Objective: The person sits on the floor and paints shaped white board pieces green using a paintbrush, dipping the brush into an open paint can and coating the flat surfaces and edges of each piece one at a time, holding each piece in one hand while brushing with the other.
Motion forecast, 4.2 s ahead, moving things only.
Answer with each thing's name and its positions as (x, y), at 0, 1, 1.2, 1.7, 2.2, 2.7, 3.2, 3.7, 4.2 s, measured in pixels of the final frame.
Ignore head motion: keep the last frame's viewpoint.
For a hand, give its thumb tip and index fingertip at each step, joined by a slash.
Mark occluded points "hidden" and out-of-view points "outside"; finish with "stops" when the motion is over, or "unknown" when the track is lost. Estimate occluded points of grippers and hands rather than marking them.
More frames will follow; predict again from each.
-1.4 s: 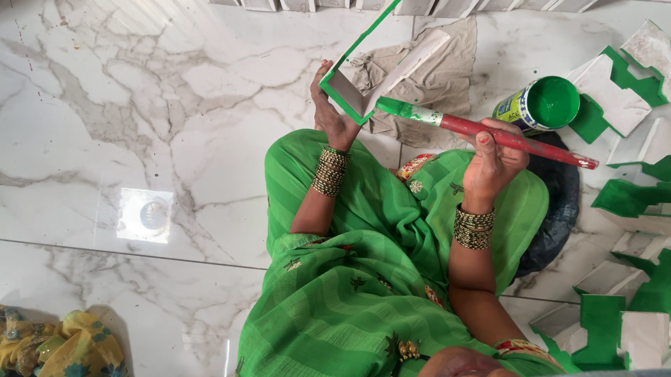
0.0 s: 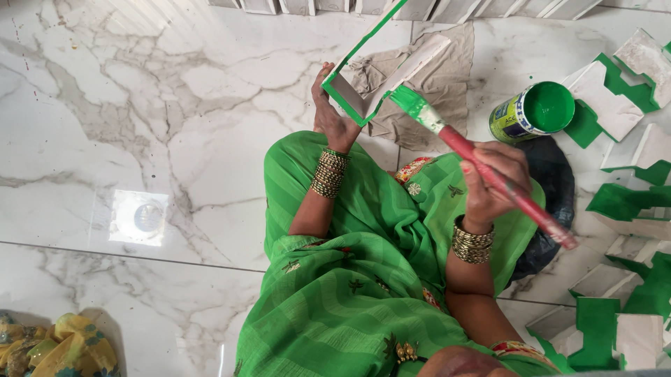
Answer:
red-handled paintbrush: (480, 164) (459, 174) (455, 164) (432, 155) (425, 152) (433, 150) (430, 147) (458, 142) (480, 133)
right hand: (461, 159)/(482, 150) (442, 166)/(460, 163) (439, 157)/(455, 153) (424, 152)/(426, 153) (417, 149)/(416, 148) (426, 147)/(425, 145) (423, 145)/(421, 143) (449, 141)/(453, 142) (469, 129)/(488, 123)

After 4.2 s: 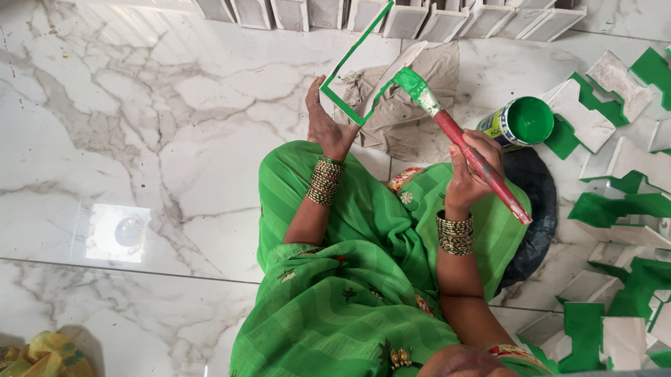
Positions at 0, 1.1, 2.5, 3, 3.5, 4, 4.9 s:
U-shaped white and green board piece: (362, 80) (371, 82) (384, 85) (386, 87) (387, 86) (381, 82) (379, 82)
red-handled paintbrush: (461, 145) (482, 156) (485, 142) (495, 139) (504, 138) (454, 138) (445, 177)
left hand: (367, 107)/(317, 80) (369, 109)/(326, 81) (377, 118)/(340, 84) (380, 118)/(342, 85) (378, 119)/(343, 83) (377, 109)/(336, 80) (376, 110)/(334, 80)
right hand: (451, 141)/(468, 135) (469, 147)/(489, 143) (477, 138)/(494, 135) (483, 134)/(501, 132) (492, 132)/(508, 131) (445, 147)/(439, 148) (437, 181)/(434, 182)

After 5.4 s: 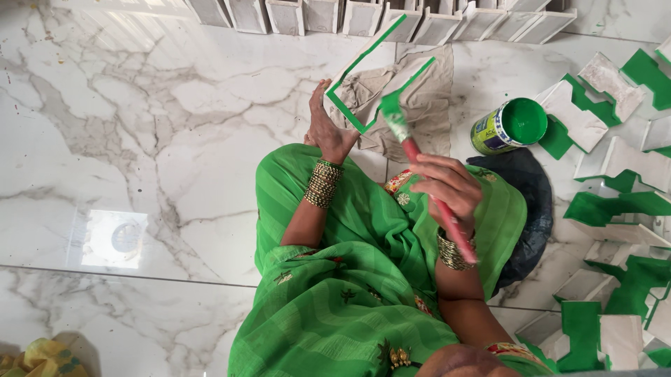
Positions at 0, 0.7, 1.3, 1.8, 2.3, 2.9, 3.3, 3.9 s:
red-handled paintbrush: (427, 176) (476, 159) (455, 162) (446, 166) (436, 202) (451, 187) (459, 174) (436, 165)
right hand: (418, 181)/(417, 185) (476, 164)/(499, 157) (449, 166)/(467, 155) (430, 166)/(444, 155) (411, 183)/(425, 180) (430, 175)/(446, 169) (437, 163)/(456, 157) (420, 161)/(431, 155)

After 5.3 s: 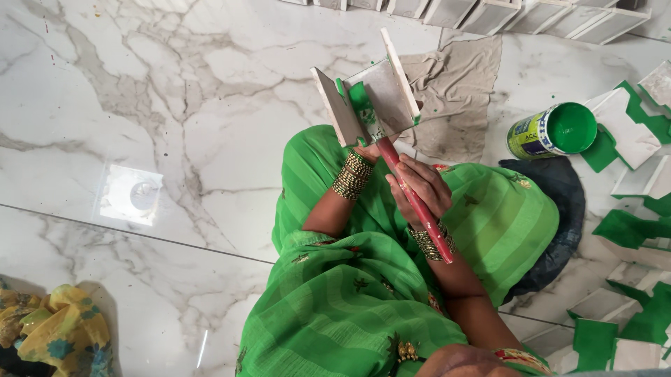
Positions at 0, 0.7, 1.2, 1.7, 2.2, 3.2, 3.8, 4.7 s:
U-shaped white and green board piece: (371, 96) (378, 100) (389, 107) (392, 108) (390, 106) (382, 99) (361, 89) (375, 97)
red-handled paintbrush: (401, 171) (398, 168) (398, 170) (411, 180) (421, 169) (416, 187) (450, 228) (378, 157)
left hand: (360, 98)/(397, 86) (381, 120)/(358, 95) (387, 130)/(362, 101) (391, 136)/(365, 104) (395, 142)/(369, 106) (342, 110)/(369, 91) (337, 98)/(366, 82) (388, 120)/(345, 96)
right hand: (389, 173)/(402, 165) (388, 171)/(400, 162) (387, 170)/(399, 163) (401, 179)/(414, 173) (408, 167)/(422, 160) (397, 174)/(412, 168) (423, 221)/(443, 211) (367, 157)/(366, 168)

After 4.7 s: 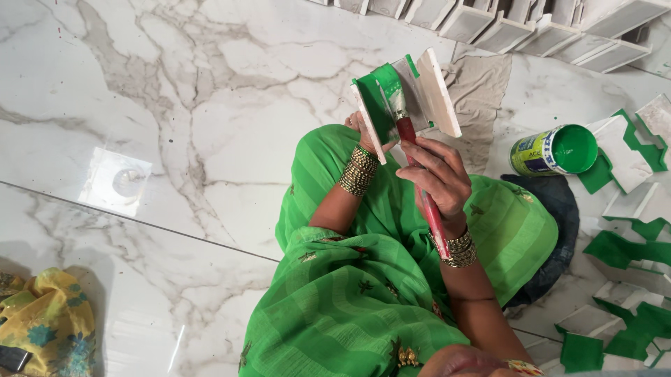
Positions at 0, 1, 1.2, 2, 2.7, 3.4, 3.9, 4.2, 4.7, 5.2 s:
red-handled paintbrush: (415, 159) (425, 173) (415, 159) (414, 164) (428, 179) (433, 172) (450, 203) (412, 153) (409, 161) (447, 196)
left hand: (408, 126)/(369, 98) (406, 119)/(391, 102) (406, 126)/(387, 101) (407, 135)/(376, 95) (345, 102)/(377, 84) (352, 101)/(390, 91) (351, 103)/(391, 88) (375, 103)/(389, 90) (391, 118)/(381, 94) (350, 100)/(387, 86)
right hand: (403, 159)/(402, 169) (420, 175)/(415, 180) (411, 159)/(405, 163) (408, 158)/(402, 163) (420, 171)/(413, 173) (428, 172)/(422, 170) (436, 199)/(436, 203) (406, 154)/(401, 155) (404, 157)/(396, 158) (435, 192)/(433, 193)

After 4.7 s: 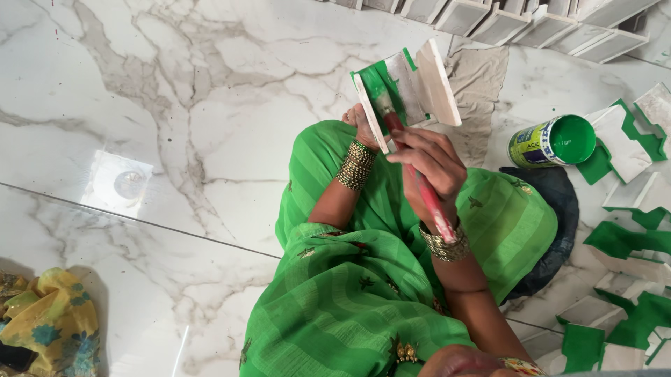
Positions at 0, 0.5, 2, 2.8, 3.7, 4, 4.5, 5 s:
U-shaped white and green board piece: (399, 92) (387, 87) (395, 83) (403, 83) (402, 86) stops
red-handled paintbrush: (409, 155) (449, 191) (632, 172) (607, 158) (621, 198) (623, 200) (623, 203) (624, 205)
left hand: (390, 111)/(379, 87) (348, 93)/(385, 79) (368, 91)/(399, 78) (391, 93)/(413, 82) (385, 95)/(411, 83) (379, 96)/(406, 83) stops
right hand: (404, 151)/(395, 152) (436, 187)/(435, 188) (616, 162)/(640, 162) (591, 146)/(606, 155) (627, 187)/(633, 196) (626, 192)/(633, 200) (624, 194)/(633, 200) (623, 201)/(630, 202)

